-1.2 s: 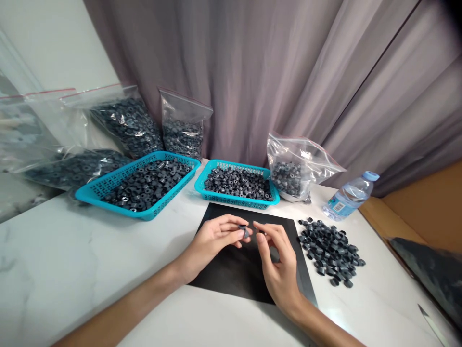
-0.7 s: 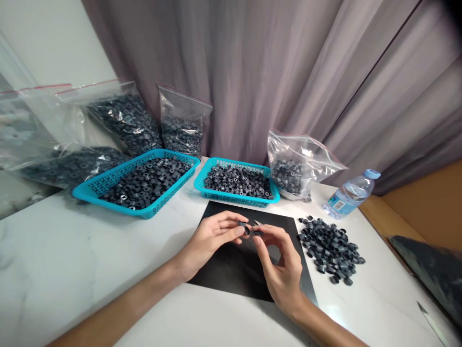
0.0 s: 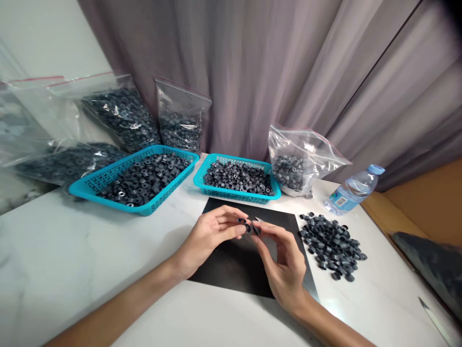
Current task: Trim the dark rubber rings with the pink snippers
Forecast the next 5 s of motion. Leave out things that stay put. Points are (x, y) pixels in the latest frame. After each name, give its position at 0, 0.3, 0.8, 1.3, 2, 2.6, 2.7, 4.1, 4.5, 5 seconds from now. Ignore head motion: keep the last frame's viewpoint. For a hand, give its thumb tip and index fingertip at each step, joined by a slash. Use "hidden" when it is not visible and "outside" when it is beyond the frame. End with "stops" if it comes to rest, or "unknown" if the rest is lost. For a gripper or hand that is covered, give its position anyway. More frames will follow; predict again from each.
dark rubber ring: hidden hidden hidden hidden hidden (228, 221) (229, 220) (239, 222) (243, 223) (249, 217)
left hand: (247, 228)/(247, 218) (248, 230)/(247, 221) (248, 230)/(251, 221) (242, 229)/(249, 224) (219, 216)/(222, 214) (229, 222)/(231, 218) (230, 222)/(232, 217) (239, 222)/(238, 221) (242, 226)/(245, 225) (246, 245)/(251, 236)
right hand: (259, 243)/(263, 230) (257, 243)/(260, 226) (256, 242)/(251, 229) (253, 232)/(245, 229) (308, 131)/(306, 131) (287, 161)/(282, 155) (273, 177)/(269, 166) (247, 223)/(244, 224) (250, 224)/(247, 227) (254, 218)/(252, 222)

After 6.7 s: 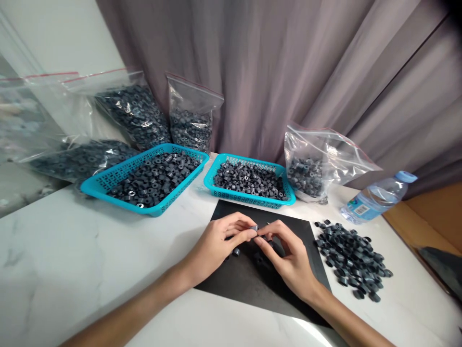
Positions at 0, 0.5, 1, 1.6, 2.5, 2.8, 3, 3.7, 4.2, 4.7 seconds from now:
handful of dark rubber rings: (255, 229) (260, 229) (255, 229) (256, 232) (252, 229) (243, 218) (246, 219) (250, 227) (253, 227) (254, 229)
left hand: (256, 233)/(257, 229) (256, 232)/(256, 230) (257, 231)/(251, 230) (256, 236)/(259, 230) (257, 235)/(256, 230) (247, 222)/(248, 216) (251, 225)/(251, 219) (255, 235)/(255, 225) (257, 234)/(257, 225) (258, 236)/(259, 228)
right hand: (261, 242)/(258, 238) (261, 241)/(265, 228) (257, 245)/(256, 239) (259, 241)/(260, 231) (258, 236)/(255, 226) (261, 229)/(254, 227) (263, 231)/(255, 226) (265, 230)/(261, 226) (264, 231)/(260, 225) (263, 235)/(260, 226)

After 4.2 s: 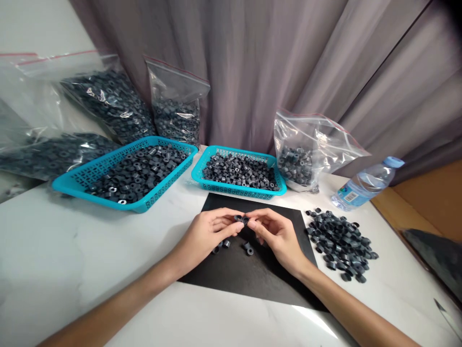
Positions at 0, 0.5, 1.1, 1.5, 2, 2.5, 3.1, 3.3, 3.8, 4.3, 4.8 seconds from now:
handful of dark rubber rings: (241, 220) (242, 222) (239, 219) (237, 217) (241, 219) (240, 222) (239, 220) (240, 221) (226, 212) (234, 223) (241, 232)
left hand: (244, 227)/(245, 218) (246, 229)/(247, 221) (244, 225)/(246, 216) (242, 223)/(244, 216) (244, 225)/(248, 215) (248, 230)/(247, 219) (245, 225)/(247, 215) (246, 226)/(249, 218) (235, 215)/(236, 211) (243, 225)/(246, 224) (239, 225)/(249, 225)
right hand: (252, 223)/(248, 218) (250, 228)/(248, 218) (249, 220)/(250, 235) (253, 222)/(246, 214) (252, 226)/(248, 219) (253, 227)/(246, 218) (252, 227)/(248, 223) (252, 225)/(252, 218) (242, 246)/(246, 246) (257, 228)/(253, 218) (252, 234)/(245, 219)

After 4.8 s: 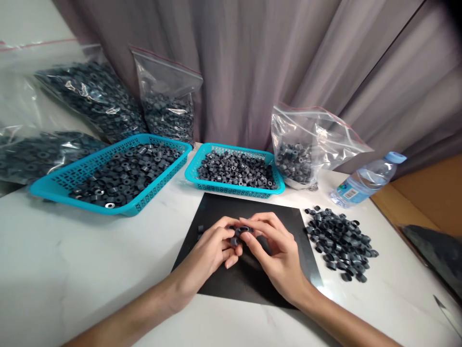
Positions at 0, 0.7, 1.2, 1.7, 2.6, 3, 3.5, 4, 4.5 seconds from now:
handful of dark rubber rings: (238, 236) (225, 243) (231, 242) (232, 242) (223, 227) (227, 228) (231, 234) (229, 233) (212, 220)
left hand: (235, 228)/(246, 228) (235, 223)/(239, 235) (237, 220)/(248, 233) (235, 228)/(249, 228) (226, 219)/(234, 215) (223, 235)/(239, 222) (217, 247)/(244, 226) (226, 215)/(242, 222) (217, 202)/(226, 212)
right hand: (249, 237)/(242, 222) (256, 238)/(250, 228) (253, 241)/(252, 230) (248, 242)/(240, 240) (240, 237)/(226, 233) (259, 230)/(255, 224) (249, 239)/(243, 219) (264, 224)/(255, 214) (225, 258)/(219, 239)

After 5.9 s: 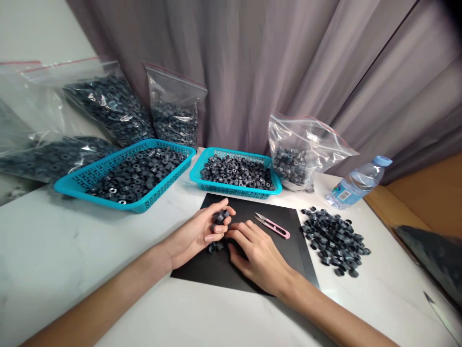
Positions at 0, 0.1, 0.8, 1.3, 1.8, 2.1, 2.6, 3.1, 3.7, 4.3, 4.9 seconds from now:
handful of dark rubber rings: (220, 218) (218, 221) (217, 225) (219, 227) (222, 229) (224, 236) (225, 239) (225, 241) (226, 236) (223, 228) (222, 226)
left hand: (228, 204)/(233, 214) (230, 206)/(235, 213) (224, 202)/(236, 219) (228, 209)/(240, 223) (235, 212)/(248, 225) (234, 212)/(245, 235) (237, 243)/(244, 240) (238, 215)/(244, 237) (231, 221)/(248, 234) (239, 217)/(246, 224) (237, 213)/(242, 223)
right hand: (235, 245)/(225, 243) (236, 243)/(226, 245) (242, 233)/(237, 239) (239, 228)/(239, 239) (252, 217)/(249, 221) (247, 227)/(243, 230) (239, 233)/(235, 241) (247, 229)/(243, 227) (246, 228)/(237, 222) (261, 216)/(258, 214) (251, 219)/(248, 224)

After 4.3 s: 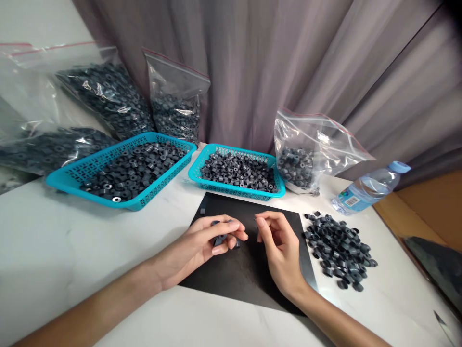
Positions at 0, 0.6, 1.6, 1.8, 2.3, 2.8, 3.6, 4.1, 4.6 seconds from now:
handful of dark rubber rings: (219, 234) (219, 233) (224, 235) (223, 237) (220, 244) hidden hidden hidden hidden
left hand: (238, 223)/(244, 231) (236, 218)/(241, 230) (223, 206)/(249, 221) (223, 208)/(247, 220) (236, 226)/(233, 240) (325, 112)/(318, 128) (321, 130)/(326, 134) (319, 142)/(310, 137) (329, 127)/(317, 133)
right hand: (261, 221)/(258, 219) (250, 225)/(247, 229) (240, 250)/(243, 251) (244, 252)/(248, 253) (238, 244)/(238, 243) (236, 240)/(235, 239) (236, 235)/(235, 234) stops

